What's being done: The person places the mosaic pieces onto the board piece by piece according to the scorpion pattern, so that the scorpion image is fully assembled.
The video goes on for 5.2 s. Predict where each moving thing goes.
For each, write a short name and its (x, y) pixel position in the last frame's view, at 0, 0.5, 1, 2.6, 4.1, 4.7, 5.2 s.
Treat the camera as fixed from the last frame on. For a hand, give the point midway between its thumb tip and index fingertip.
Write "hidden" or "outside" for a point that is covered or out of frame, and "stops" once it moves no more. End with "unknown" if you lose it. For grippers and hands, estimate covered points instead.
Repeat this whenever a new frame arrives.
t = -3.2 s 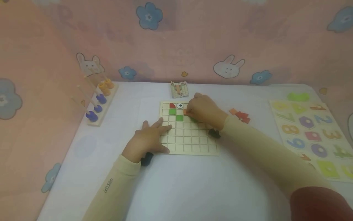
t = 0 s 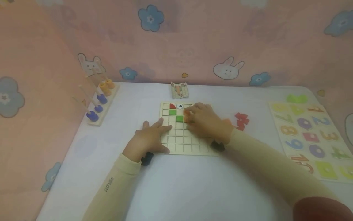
orange square tile: (227, 122) (227, 122) hidden (209, 117) (187, 125) stops
orange square tile: (231, 128) (231, 128) hidden hidden hidden (232, 128) (206, 130)
right hand: (191, 124) (191, 124) (204, 112) (213, 122) (226, 119) (235, 131) (212, 130)

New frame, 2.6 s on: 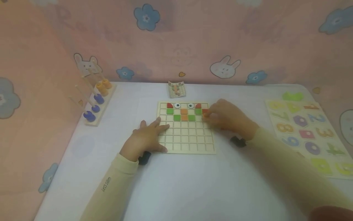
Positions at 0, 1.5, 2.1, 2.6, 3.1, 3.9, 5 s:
orange square tile: (206, 115) (184, 124) stops
orange square tile: hidden hidden (229, 127) (204, 128) (184, 131) stops
right hand: (210, 120) (223, 118) (233, 129) (209, 128) (189, 134) unknown

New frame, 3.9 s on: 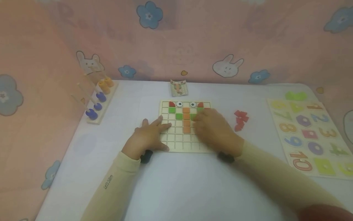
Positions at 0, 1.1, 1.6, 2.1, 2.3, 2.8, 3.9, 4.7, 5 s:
red quarter-circle tile: hidden (218, 122) (218, 122) (217, 122) (216, 121) (194, 109) stops
red quarter-circle tile: hidden hidden hidden hidden hidden hidden hidden (241, 117) (232, 117)

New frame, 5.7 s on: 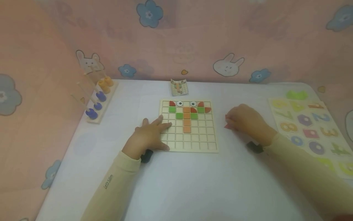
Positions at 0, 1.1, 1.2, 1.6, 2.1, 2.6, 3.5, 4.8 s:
red quarter-circle tile: (227, 117) (227, 117) (227, 117) (208, 111) (180, 110) stops
red quarter-circle tile: hidden hidden hidden hidden (238, 112) (238, 112) (238, 112) (229, 114)
right hand: (232, 122) (233, 120) (233, 120) (213, 115) (185, 112) (187, 114) (240, 109) (232, 119)

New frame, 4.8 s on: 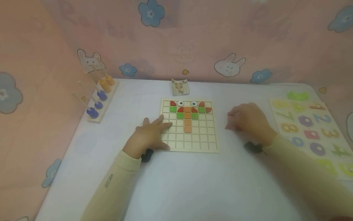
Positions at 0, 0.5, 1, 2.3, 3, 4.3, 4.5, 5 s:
red quarter-circle tile: (229, 114) (195, 123) stops
red quarter-circle tile: (245, 114) (245, 114) (245, 114) hidden (230, 114) (181, 120) stops
right hand: (233, 119) (200, 125) (198, 125) unknown

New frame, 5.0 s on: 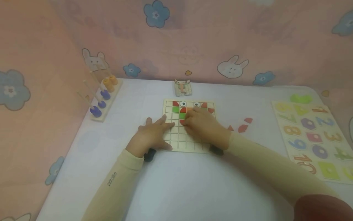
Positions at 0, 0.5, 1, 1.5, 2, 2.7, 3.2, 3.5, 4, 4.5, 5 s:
red quarter-circle tile: (249, 120) (248, 121) (247, 121) (248, 124) (249, 124) (250, 121) (198, 105) (174, 109) (169, 109) stops

